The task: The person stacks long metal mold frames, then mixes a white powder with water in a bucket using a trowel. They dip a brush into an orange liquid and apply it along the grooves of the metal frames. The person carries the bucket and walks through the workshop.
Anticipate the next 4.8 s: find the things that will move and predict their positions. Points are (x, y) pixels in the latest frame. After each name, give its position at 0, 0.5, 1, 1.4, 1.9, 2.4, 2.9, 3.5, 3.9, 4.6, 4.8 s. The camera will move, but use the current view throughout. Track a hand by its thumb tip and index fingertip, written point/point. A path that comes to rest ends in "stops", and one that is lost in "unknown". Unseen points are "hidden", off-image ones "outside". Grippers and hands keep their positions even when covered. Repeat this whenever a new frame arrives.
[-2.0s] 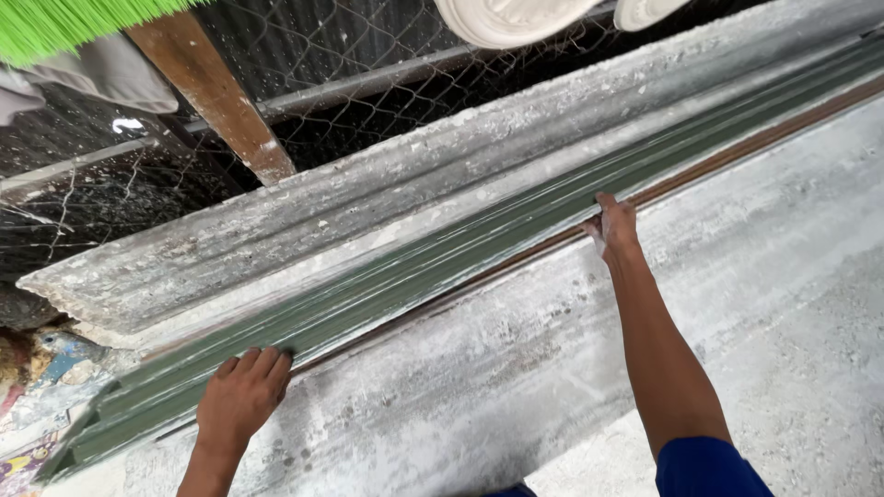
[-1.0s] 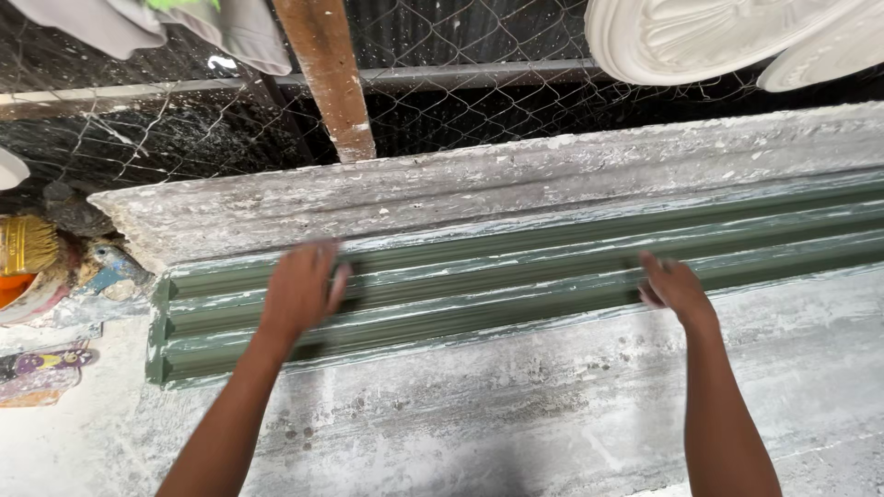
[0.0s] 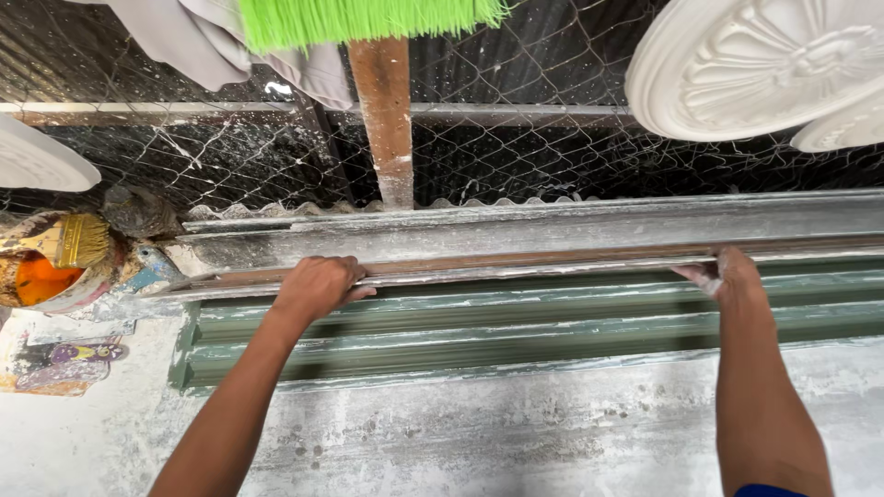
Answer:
green grooved long mold: (511, 320) (511, 320) (511, 320) (511, 320) (511, 320) (511, 320) (511, 320) (511, 320) (511, 320) (656, 408) (711, 378)
weathered brown and black long mold: (511, 265) (519, 293) (590, 439) (625, 480) (636, 481) (597, 494) outside outside outside stops
left hand: (375, 295)/(364, 275) (314, 355)/(317, 330) outside/(337, 475) outside outside outside outside outside/(458, 473) (494, 496)/(481, 454) (484, 377)/(490, 362) (524, 294)/(514, 288)
right hand: (718, 248)/(711, 251) (760, 283)/(755, 285) (754, 474)/(783, 488) outside (717, 496)/outside outside outside (648, 479)/(665, 446) (653, 477)/(669, 442) (745, 316)/(722, 327) (805, 260)/(787, 277)

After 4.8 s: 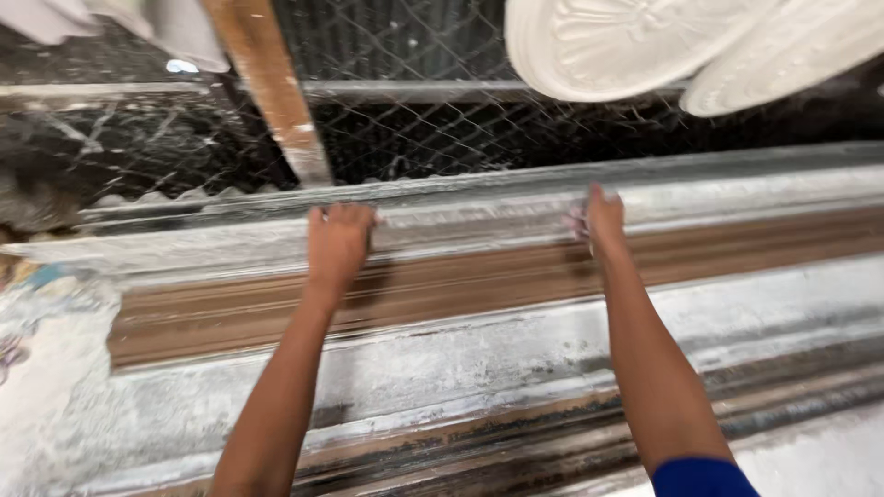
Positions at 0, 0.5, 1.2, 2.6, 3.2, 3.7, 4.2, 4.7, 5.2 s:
green grooved long mold: (483, 221) (539, 180) (532, 146) (474, 139) stops
weathered brown and black long mold: (525, 445) (525, 445) (525, 445) (525, 445) (525, 445) (525, 445) (525, 445) (525, 445) (628, 357)
smooth brown long mold: (483, 280) (483, 280) (483, 280) (410, 266) (509, 254) (498, 191) (471, 189) (464, 179) (464, 179)
left hand: (374, 219)/(367, 216) (391, 172)/(368, 151) (414, 153)/(390, 131) (138, 324)/(91, 320) unknown
right hand: (595, 183)/(590, 201) (594, 131)/(589, 161) (610, 106)/(611, 127) (534, 284)/(535, 284) (589, 279)/(584, 282) (575, 190)/(566, 193) (547, 168)/(539, 189) (563, 236)/(574, 230) (601, 411)/(597, 427)

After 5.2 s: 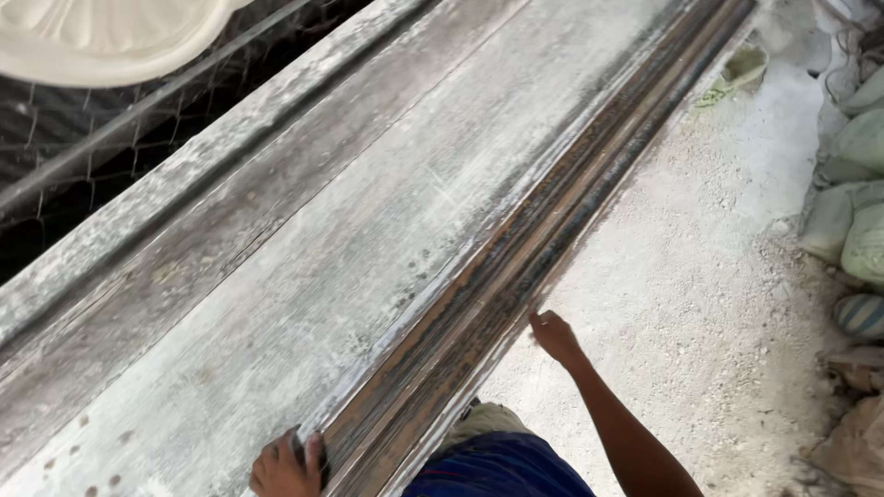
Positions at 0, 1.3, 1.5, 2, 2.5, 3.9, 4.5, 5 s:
weathered brown and black long mold: (518, 262) (465, 328) (443, 350) outside stops
left hand: (314, 436)/(288, 430) (306, 422)/(281, 412) (314, 441)/(282, 422) (314, 473)/(274, 463) outside outside outside outside
right hand: (530, 312)/(536, 326) (518, 307)/(523, 321) (507, 300)/(527, 279) (444, 318)/(440, 284) (391, 409)/(398, 362) outside outside outside

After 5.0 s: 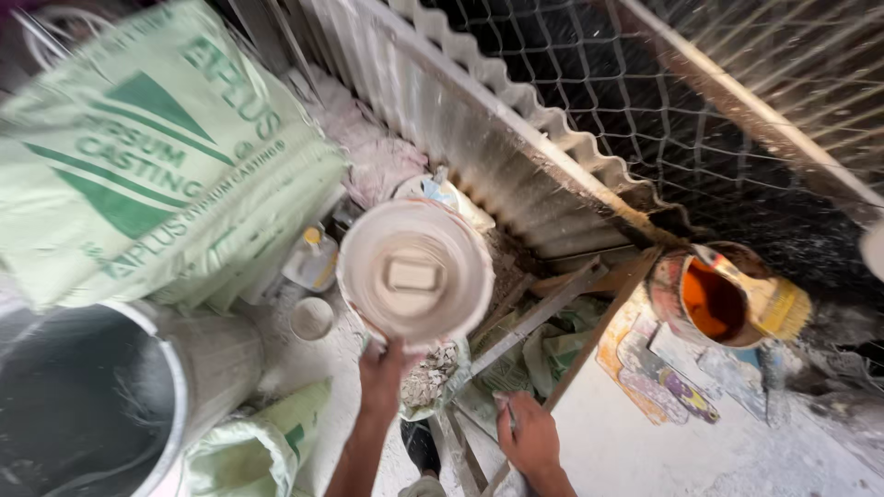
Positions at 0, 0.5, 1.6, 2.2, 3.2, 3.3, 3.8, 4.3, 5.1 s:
plaster-coated orange bucket: (414, 273) (574, 445) (560, 461) (577, 491) (565, 478) stops
small black rectangular container: (413, 275) (561, 448) (558, 467) (540, 450) (572, 472) (581, 484) (587, 471) (578, 455) (603, 481)
left hand: (400, 336)/(397, 331) outside (510, 464)/(492, 420) (535, 477)/(523, 428) (551, 449)/(538, 416) (561, 454)/(538, 409) (577, 454)/(528, 401) (585, 472)/(534, 407) (594, 474)/(538, 394)
right hand: (505, 411)/(501, 403) (645, 446)/(643, 408) (616, 394)/(629, 368) (559, 467)/(546, 409) (600, 446)/(573, 412) (610, 448)/(552, 423) (607, 422)/(551, 439) (588, 462)/(594, 398) (569, 493)/(608, 453)

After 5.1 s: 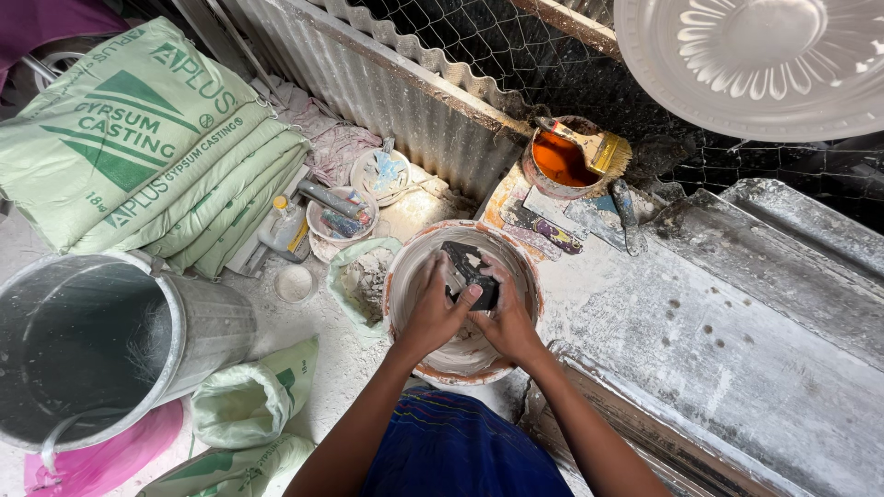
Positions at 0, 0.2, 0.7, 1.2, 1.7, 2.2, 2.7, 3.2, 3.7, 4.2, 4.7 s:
plaster-coated orange bucket: (463, 301) (463, 301) (460, 302) (530, 279) (540, 286) (539, 289) (605, 312) (687, 388) (525, 314) (492, 311) (461, 287)
small black rectangular container: (470, 276) (476, 275) (438, 242) (365, 270) (412, 282) (364, 255) (444, 238) (565, 243) (559, 218) stops
left hand: (478, 289)/(440, 251) (464, 286)/(452, 258) (439, 244)/(416, 209) (375, 266)/(361, 267) (415, 285)/(402, 267) (402, 272)/(393, 256) (407, 231)/(423, 231) (538, 214)/(540, 235) (462, 251)/(482, 251) (421, 297)/(455, 298) (370, 274)/(395, 257)
right hand: (467, 313)/(482, 269) (466, 314)/(481, 273) (467, 326)/(501, 254) (580, 315)/(588, 295) (588, 324)/(591, 303) (587, 326)/(594, 307) (649, 363)/(663, 342) (711, 450)/(731, 438) (614, 333)/(601, 310) (536, 302)/(499, 303) (536, 250)/(507, 248)

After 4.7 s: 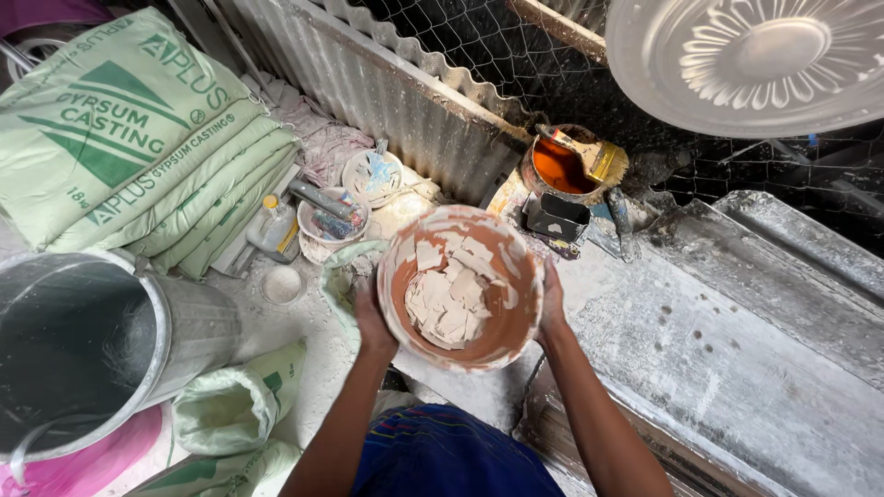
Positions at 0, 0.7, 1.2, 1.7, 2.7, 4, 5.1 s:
plaster-coated orange bucket: (460, 289) (458, 311) (456, 308) (450, 306) (452, 298) (450, 294) (462, 299)
purple-handled putty knife: (561, 247) (561, 247) (561, 247) (541, 242) (558, 288) (492, 301) (507, 295)
left hand: (368, 274)/(393, 257) (425, 299)/(405, 267) (403, 270)/(394, 253) (383, 281)/(383, 266) (452, 294)/(429, 254) (473, 312)/(474, 299) (497, 302)/(505, 285)
right hand: (537, 253)/(506, 250) (514, 251)/(519, 251) (488, 246)/(503, 227) (544, 227)/(527, 229) (570, 323)/(553, 325) (516, 241)/(502, 235) (529, 248)/(516, 259)

